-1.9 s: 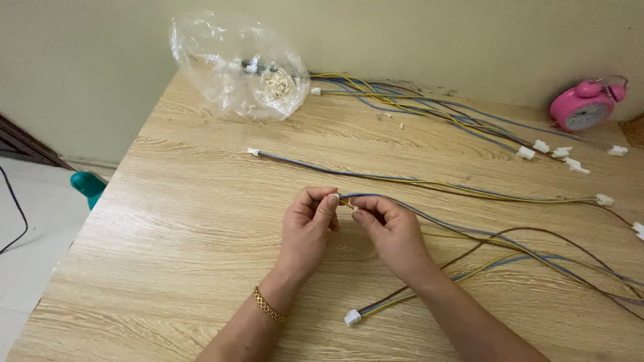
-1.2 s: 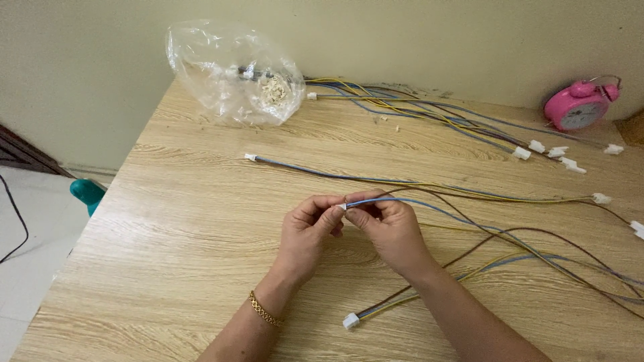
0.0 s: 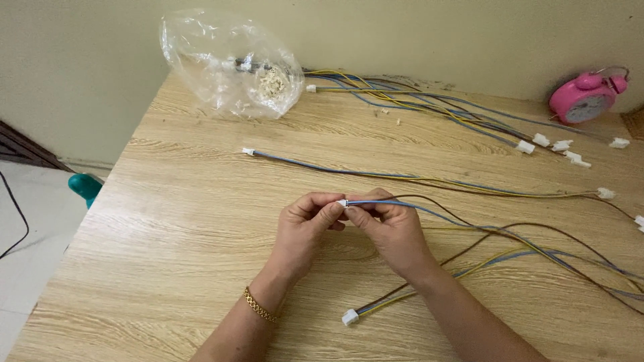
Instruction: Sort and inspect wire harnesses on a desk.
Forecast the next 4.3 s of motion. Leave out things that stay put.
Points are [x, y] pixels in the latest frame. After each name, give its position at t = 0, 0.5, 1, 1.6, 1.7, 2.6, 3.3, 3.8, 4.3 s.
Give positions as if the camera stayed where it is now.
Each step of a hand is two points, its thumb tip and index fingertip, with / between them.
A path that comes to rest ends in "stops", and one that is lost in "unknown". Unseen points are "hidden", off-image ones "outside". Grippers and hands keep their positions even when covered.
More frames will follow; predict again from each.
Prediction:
small white clip: [399, 122] [399, 122] [400, 119] hidden hidden hidden [338, 223] [333, 222] [338, 202]
left hand: [336, 205]/[340, 198] [330, 203]/[335, 197] [317, 192]/[322, 188] [316, 191]/[321, 187] [316, 190]/[321, 187] [317, 191]/[321, 188] [320, 193]/[325, 187] [322, 195]/[327, 189] [331, 200]/[335, 193]
right hand: [350, 211]/[344, 204] [360, 220]/[352, 216] [400, 124]/[396, 117] [396, 127]/[390, 138] [390, 158]/[380, 165] [361, 220]/[360, 217] [346, 222]/[330, 215] [334, 227]/[327, 219] [343, 204]/[337, 194]

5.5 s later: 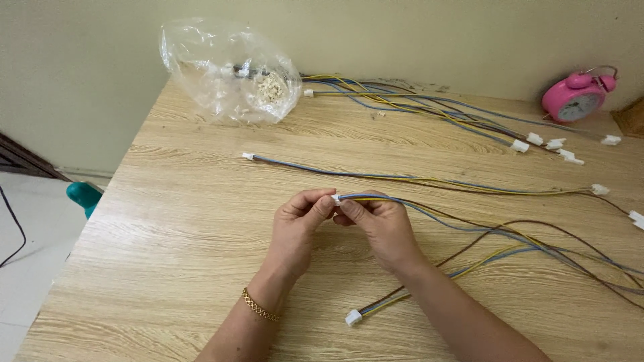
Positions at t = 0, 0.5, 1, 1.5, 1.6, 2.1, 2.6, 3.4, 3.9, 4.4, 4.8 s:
blue, yellow and brown wire harness: [495, 228] [508, 235] [417, 154] [389, 176] [404, 175] [419, 174] stops
blue, yellow and brown wire harness: [513, 248] [513, 248] [513, 248] [513, 248] [513, 248] [535, 244] [508, 244] [483, 245] [484, 245] [486, 254] [482, 261]
small white clip: [382, 115] [382, 115] [382, 115] [382, 115] [382, 115] [382, 115] [386, 116] [355, 200] [337, 227] [341, 222] [346, 220]
right hand: [346, 203]/[338, 200] [379, 222]/[384, 212] [625, 209]/[618, 187] [577, 194]/[580, 162] [560, 203]/[571, 164] [444, 217]/[439, 194] [385, 117]/[393, 115] [361, 197]/[355, 189] [341, 228]/[341, 221] [341, 226]/[338, 222] [343, 219]/[344, 208]

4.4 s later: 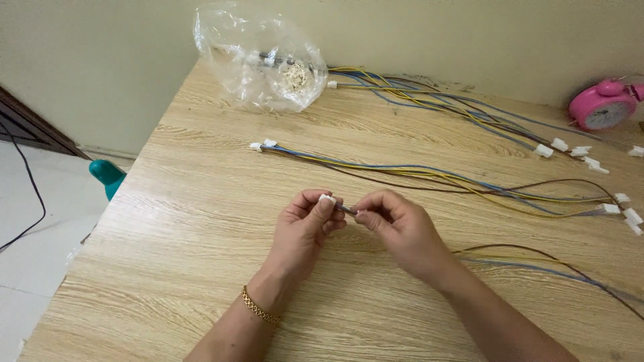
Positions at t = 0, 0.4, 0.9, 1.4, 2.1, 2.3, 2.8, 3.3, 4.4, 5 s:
blue, yellow and brown wire harness: [498, 257] [494, 264] [495, 260] [492, 259] [490, 256] [491, 236] [500, 241] [498, 242] [493, 244] [485, 241]
small white clip: [358, 213] [363, 211] [369, 208] [366, 210] [352, 225] [353, 210] hidden hidden hidden hidden
left hand: [326, 201]/[331, 196] [331, 203]/[333, 206] [321, 197]/[322, 200] [322, 197]/[325, 201] [324, 200]/[325, 204] [327, 202]/[328, 203] [336, 208]/[340, 212] [331, 205]/[335, 210] [327, 196]/[330, 202] [330, 196]/[330, 199]
right hand: [359, 216]/[356, 212] [362, 209]/[363, 200] [376, 209]/[368, 202] [371, 214]/[362, 202] [350, 231]/[347, 222] [353, 218]/[352, 208] [349, 213]/[348, 203] [353, 212]/[350, 203] [350, 222]/[348, 218] [298, 84]/[298, 84]

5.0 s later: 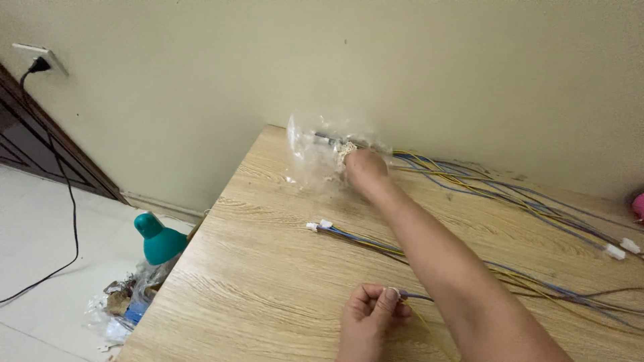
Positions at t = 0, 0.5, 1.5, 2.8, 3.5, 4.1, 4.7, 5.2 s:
blue, yellow and brown wire harness: [558, 352] [473, 340] outside outside outside outside stops
small white clip: hidden hidden [423, 335] [402, 347] [417, 325] hidden hidden hidden
left hand: [390, 291]/[390, 294] [389, 291]/[388, 294] [392, 303]/[395, 298] [396, 309]/[398, 301] [407, 320]/[410, 315] [400, 314]/[405, 310] [404, 317]/[408, 312] [400, 313]/[404, 310]
right hand: [352, 166]/[352, 166] [349, 162]/[352, 163] [428, 337]/[414, 327] [403, 351]/[398, 341] [422, 329]/[417, 313] [429, 327]/[416, 310] [420, 320]/[410, 309] [428, 321]/[414, 314]

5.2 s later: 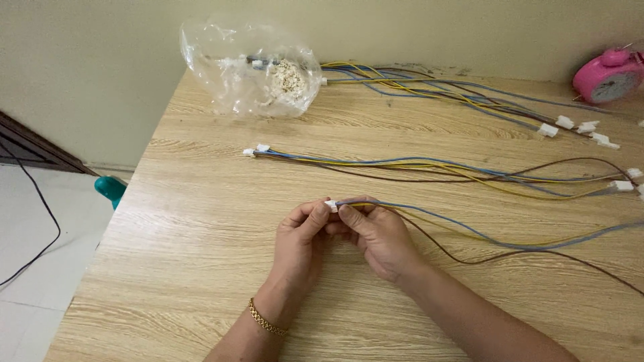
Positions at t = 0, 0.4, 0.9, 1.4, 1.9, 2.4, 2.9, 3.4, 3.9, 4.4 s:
blue, yellow and brown wire harness: [493, 241] [497, 241] [475, 187] [431, 163] [429, 178] [448, 177] [431, 172] stops
blue, yellow and brown wire harness: [428, 169] [428, 169] [428, 169] [428, 169] [434, 172] [442, 173] [426, 166] stops
clear plastic bag of small white clips: [254, 68] [254, 68] [254, 68] [254, 68] [254, 68] [254, 68] [254, 68] [277, 82] [268, 71] [280, 73]
left hand: [322, 207]/[328, 205] [319, 202]/[325, 201] [376, 159]/[377, 154] [242, 131]/[237, 125] [275, 169]/[268, 145] [280, 165]/[270, 147] [272, 158]/[255, 141] [272, 154]/[260, 140] [273, 155]/[263, 141] [282, 161]/[277, 152]
right hand: [345, 208]/[335, 205] [343, 212]/[333, 218] [499, 203]/[492, 194] outside [607, 189]/[608, 176] [576, 153]/[566, 130] [284, 69]/[277, 68] [274, 92]/[272, 68] [263, 56]/[269, 67] [379, 91]/[380, 104]

